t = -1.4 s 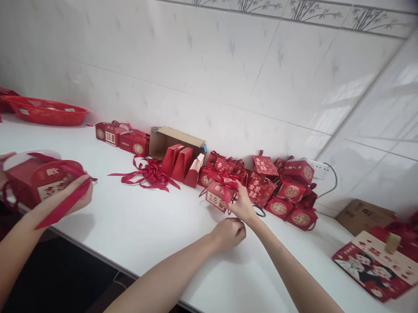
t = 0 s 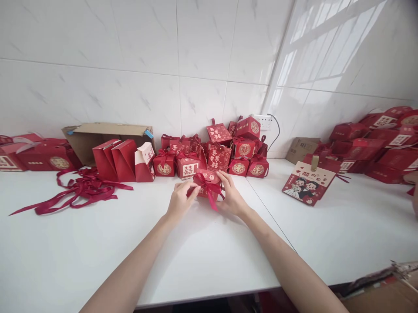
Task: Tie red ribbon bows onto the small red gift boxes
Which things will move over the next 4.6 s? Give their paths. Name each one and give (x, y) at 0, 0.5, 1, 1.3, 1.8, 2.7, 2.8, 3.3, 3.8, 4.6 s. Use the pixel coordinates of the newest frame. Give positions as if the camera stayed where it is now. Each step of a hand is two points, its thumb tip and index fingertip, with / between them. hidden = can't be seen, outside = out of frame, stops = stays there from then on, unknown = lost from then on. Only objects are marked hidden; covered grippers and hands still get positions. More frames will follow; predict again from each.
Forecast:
left hand: (198, 187)/(197, 191) (203, 198)/(200, 205) (191, 186)/(191, 184) (201, 189)/(199, 180) (200, 188)/(197, 183) (202, 188)/(198, 190) (202, 188)/(198, 190) (202, 187)/(198, 187) (201, 189)/(199, 188) (202, 190)/(201, 190)
right hand: (212, 200)/(215, 172) (215, 197)/(218, 171) (215, 198)/(217, 173) (213, 202)/(213, 175) (222, 192)/(215, 176) (218, 182)/(218, 188) (225, 179)/(224, 184) (197, 210)/(204, 223) (190, 211)/(196, 222) (187, 217)/(197, 231)

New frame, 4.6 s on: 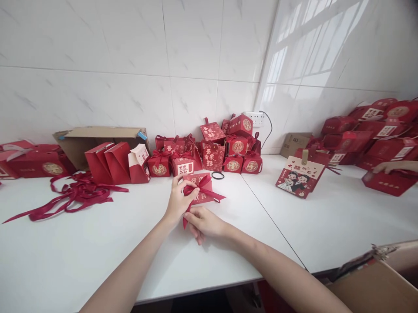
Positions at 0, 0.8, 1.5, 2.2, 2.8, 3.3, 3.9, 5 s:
left hand: (196, 188)/(195, 187) (196, 187)/(195, 186) (199, 188)/(198, 188) (196, 190)/(198, 189) (196, 189)/(197, 181) (194, 188)/(193, 190) (193, 184)/(190, 188) (187, 183)/(186, 182)
right hand: (182, 215)/(192, 227) (207, 191)/(215, 198) (210, 188)/(207, 181) (210, 188)/(208, 187) (210, 188)/(212, 190) (210, 187)/(212, 190) (211, 180)/(214, 182) (215, 176)/(217, 181)

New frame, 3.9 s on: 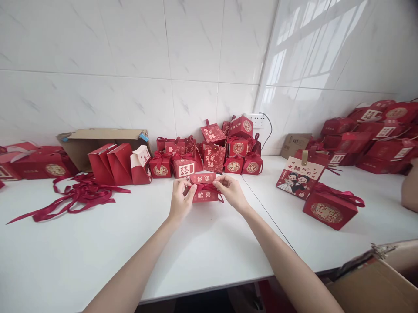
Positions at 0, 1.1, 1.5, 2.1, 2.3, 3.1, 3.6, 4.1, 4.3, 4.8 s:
red satin ribbon: (204, 186) (203, 183) (203, 175) (202, 174) (202, 174) (200, 173) stops
left hand: (195, 185)/(191, 189) (189, 184)/(188, 183) (192, 183)/(189, 183) (189, 183)/(188, 180) (187, 184)/(188, 179) (180, 178)/(180, 177) (176, 176)/(176, 176) (160, 174)/(159, 175) (154, 174)/(152, 176) (145, 176)/(145, 177)
right hand: (213, 181)/(215, 183) (217, 177)/(218, 182) (219, 176)/(219, 179) (221, 176)/(217, 175) (220, 176)/(215, 176) (218, 178)/(212, 175) (224, 174)/(218, 170) (243, 165)/(240, 162) (248, 164)/(246, 160) (250, 165)/(249, 160)

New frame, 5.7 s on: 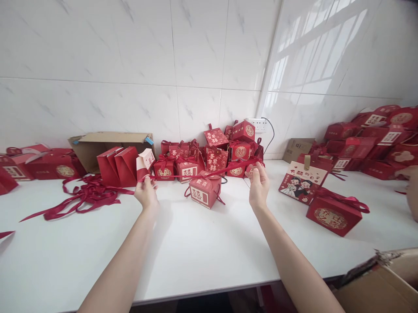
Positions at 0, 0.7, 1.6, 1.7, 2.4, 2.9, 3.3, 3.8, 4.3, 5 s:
small red gift box: (204, 191) (205, 197) (207, 206) (207, 206) (200, 209) (200, 209) (200, 209) (200, 210) (199, 209) (197, 206)
red satin ribbon: (206, 176) (211, 181) (207, 191) (206, 191) (202, 194) (202, 195) (203, 196) (203, 195) (203, 196) (202, 190)
left hand: (149, 176)/(149, 179) (159, 176)/(158, 176) (203, 197)/(201, 190) (205, 198)/(202, 192) (197, 192)/(198, 192) (196, 189)/(197, 194) (196, 189)/(197, 194) (197, 188)/(198, 191) (199, 188)/(197, 193) (192, 185)/(193, 187)
right hand: (256, 168)/(255, 161) (261, 171)/(253, 169) (208, 189)/(205, 190) (208, 190)/(205, 192) (203, 188)/(204, 193) (203, 189)/(201, 192) (200, 190)/(203, 193) (202, 190)/(204, 193) (207, 194)/(208, 197) (209, 188)/(212, 197)

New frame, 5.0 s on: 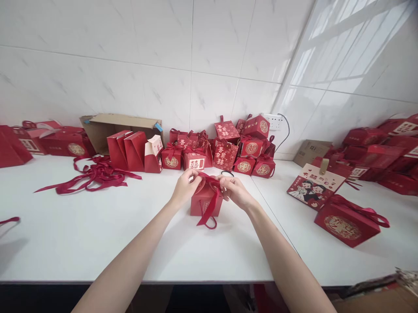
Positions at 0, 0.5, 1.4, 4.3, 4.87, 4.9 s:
red satin ribbon: (210, 182) (205, 171) (213, 175) (191, 179) (213, 124) (213, 124)
left hand: (200, 176)/(200, 179) (182, 165)/(186, 169) (175, 166)/(174, 173) (175, 167)/(176, 172) (209, 125)/(202, 140) (209, 125)/(203, 140)
right hand: (219, 181)/(220, 190) (238, 172)/(233, 174) (276, 161)/(270, 160) (237, 164)/(237, 166) (217, 135)/(217, 143) (216, 135)/(216, 143)

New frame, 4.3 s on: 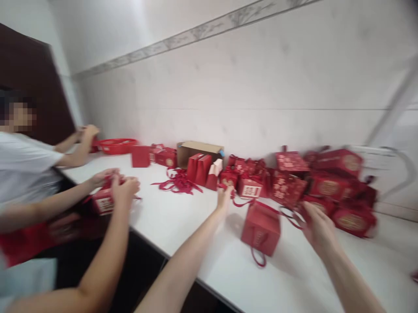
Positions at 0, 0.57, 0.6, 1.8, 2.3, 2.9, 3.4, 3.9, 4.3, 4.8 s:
red satin ribbon: (250, 202) (282, 157) (282, 157) (289, 166) (292, 171) (288, 176) (289, 187) (286, 185) (288, 184) (287, 191)
left hand: (236, 187)/(237, 191) (277, 158)/(268, 169) (277, 158)/(270, 170) (296, 174)/(289, 173) (299, 176)/(291, 183) (298, 170)/(289, 173) (297, 180)/(296, 182) (292, 177)/(294, 178) (297, 180)/(294, 180) (270, 178)/(265, 180)
right hand: (307, 200)/(306, 202) (286, 168)/(284, 174) (285, 168)/(283, 174) (288, 174)/(292, 185) (306, 164)/(302, 169) (304, 177)/(300, 189) (294, 187)/(289, 180) (299, 184)/(287, 181) (305, 184)/(296, 181) (329, 192)/(322, 186)

